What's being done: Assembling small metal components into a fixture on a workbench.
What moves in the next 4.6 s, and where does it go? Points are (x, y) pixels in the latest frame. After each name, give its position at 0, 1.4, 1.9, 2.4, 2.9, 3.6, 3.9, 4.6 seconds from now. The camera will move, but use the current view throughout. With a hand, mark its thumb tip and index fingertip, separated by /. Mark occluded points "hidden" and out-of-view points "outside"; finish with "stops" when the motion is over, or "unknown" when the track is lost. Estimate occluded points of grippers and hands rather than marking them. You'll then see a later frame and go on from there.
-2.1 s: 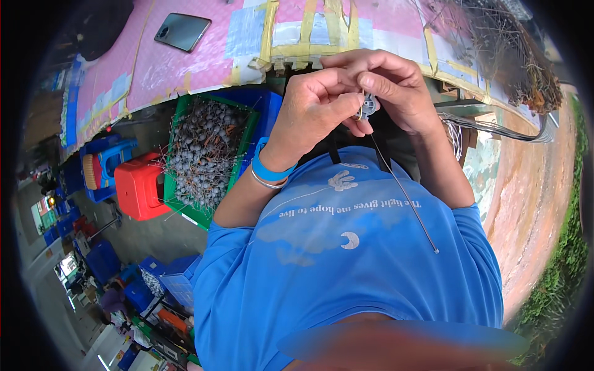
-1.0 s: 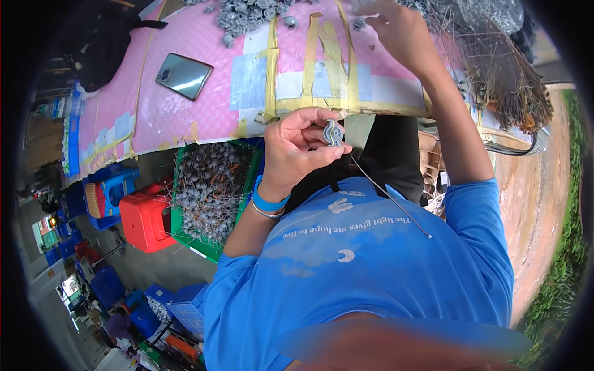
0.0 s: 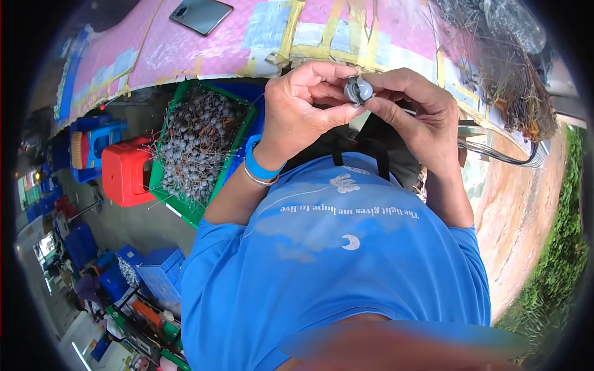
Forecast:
grey plastic grooved housing: (353, 91) (360, 81) (308, 95) hidden hidden hidden hidden hidden
thin metal wire cable: hidden (378, 92) (336, 139) hidden hidden hidden hidden hidden
grey domed cap: (364, 88) (364, 78) (313, 92) hidden hidden hidden hidden hidden
grey plastic grooved housing: hidden hidden hidden hidden hidden (364, 72) (357, 73) (350, 75)
thin metal wire cable: hidden hidden hidden hidden hidden hidden (405, 54) (392, 102)
left hand: (358, 109)/(353, 73) (356, 91)/(350, 72) (305, 108)/(297, 92) (186, 106)/(170, 88) outside (366, 78)/(374, 60) (357, 77)/(363, 62) (343, 73)/(352, 58)
right hand: (374, 102)/(368, 85) (401, 70)/(388, 64) (348, 76)/(334, 68) (456, 76)/(461, 67) (492, 78)/(492, 76) (434, 44)/(418, 32) (387, 75)/(379, 70) (370, 112)/(373, 107)

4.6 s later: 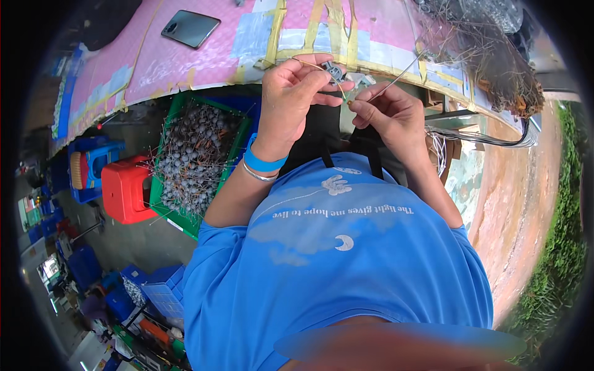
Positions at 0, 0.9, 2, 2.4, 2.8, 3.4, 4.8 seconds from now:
grey plastic grooved housing: (333, 73) (360, 112) (334, 94) (321, 78) (336, 85) (342, 88) (188, 132)
thin metal wire cable: (376, 95) (388, 173) (369, 128) (365, 117) (369, 112) (362, 125) (242, 148)
grey domed cap: hidden hidden hidden (338, 29) (344, 80) (347, 87) (191, 129)
left hand: (326, 71)/(334, 57) (357, 101)/(363, 98) (334, 107)/(333, 79) (329, 92)/(321, 63) (340, 99)/(333, 67) (338, 101)/(343, 75) (189, 144)/(178, 131)
right hand: (356, 107)/(359, 102) (371, 77)/(368, 86) outside (349, 33)/(348, 23) (354, 91)/(350, 76) (355, 92)/(349, 80) (367, 69)/(366, 59)

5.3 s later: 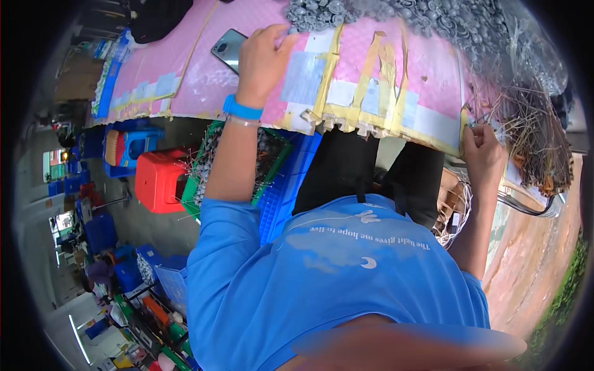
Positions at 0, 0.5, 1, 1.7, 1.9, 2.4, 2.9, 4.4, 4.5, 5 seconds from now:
grey plastic grooved housing: hidden (341, 59) (388, 140) (375, 136) (386, 163) (387, 170) (390, 158) (373, 151) (376, 159) (393, 159)
thin metal wire cable: hidden hidden (382, 100) (407, 152) (419, 211) (423, 201) (438, 186) hidden hidden hidden
grey domed cap: hidden hidden hidden hidden hidden hidden hidden (381, 150) (383, 156) (398, 159)
left hand: (293, 41)/(285, 31) (348, 65)/(346, 54) (388, 142)/(393, 127) (365, 133)/(378, 124) (379, 155)/(391, 149) (385, 158)/(395, 151) (388, 171)/(395, 138) (373, 165)/(374, 135) (376, 168)/(380, 144) (387, 168)/(399, 139)
right hand: (466, 128)/(473, 134) (451, 127)/(453, 132) (414, 138)/(404, 131) (393, 172)/(389, 167) (408, 143)/(398, 133) (404, 143)/(400, 143) (395, 132)/(390, 130) (388, 163)/(389, 147) (386, 169)/(387, 157) (411, 156)/(392, 140)

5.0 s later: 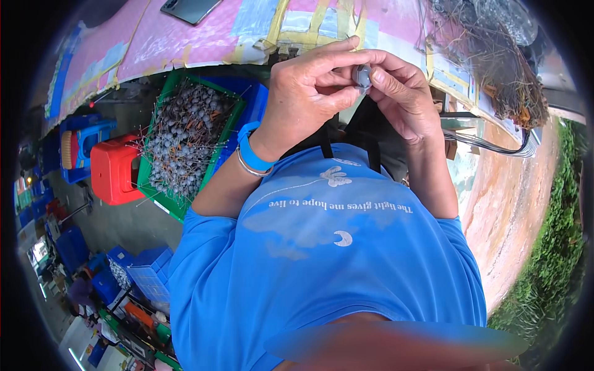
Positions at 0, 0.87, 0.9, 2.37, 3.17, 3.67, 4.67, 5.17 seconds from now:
grey plastic grooved housing: (358, 77) (331, 68) (325, 69) hidden hidden hidden hidden hidden
grey domed cap: (365, 77) (335, 65) (329, 66) hidden hidden hidden hidden hidden
grey plastic grooved housing: hidden hidden hidden (353, 57) (363, 88) (365, 96) (346, 81) (343, 90)
thin metal wire cable: hidden hidden hidden (403, 48) (387, 112) (394, 130) (384, 114) (382, 129)
left hand: (353, 89)/(363, 55) (325, 83)/(316, 66) (319, 83)/(310, 66) (358, 65)/(359, 44) (354, 74)/(366, 72) (360, 84)/(365, 81) (344, 95)/(350, 69) (343, 106)/(346, 76)
right hand: (379, 70)/(356, 58) (364, 55)/(356, 53) (357, 56)/(350, 54) (391, 67)/(384, 62) (377, 73)/(369, 65) (382, 64)/(368, 59) outside outside

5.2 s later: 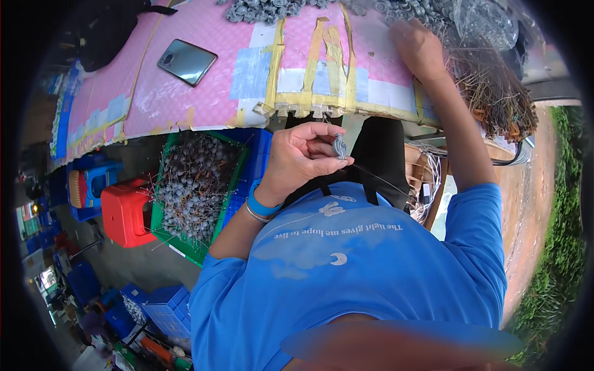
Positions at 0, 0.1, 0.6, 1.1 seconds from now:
grey plastic grooved housing: (340, 146) (339, 146) (331, 129) (330, 135)
thin metal wire cable: (379, 178) (378, 178) (365, 146) hidden
grey domed cap: hidden hidden (343, 113) (338, 131)
left hand: (342, 161)/(342, 131) (342, 161)/(341, 130) (337, 144)/(329, 114) (333, 144)/(334, 118)
right hand: (394, 32)/(392, 28) (395, 32)/(395, 29) (352, 122)/(347, 104) (345, 141)/(341, 128)

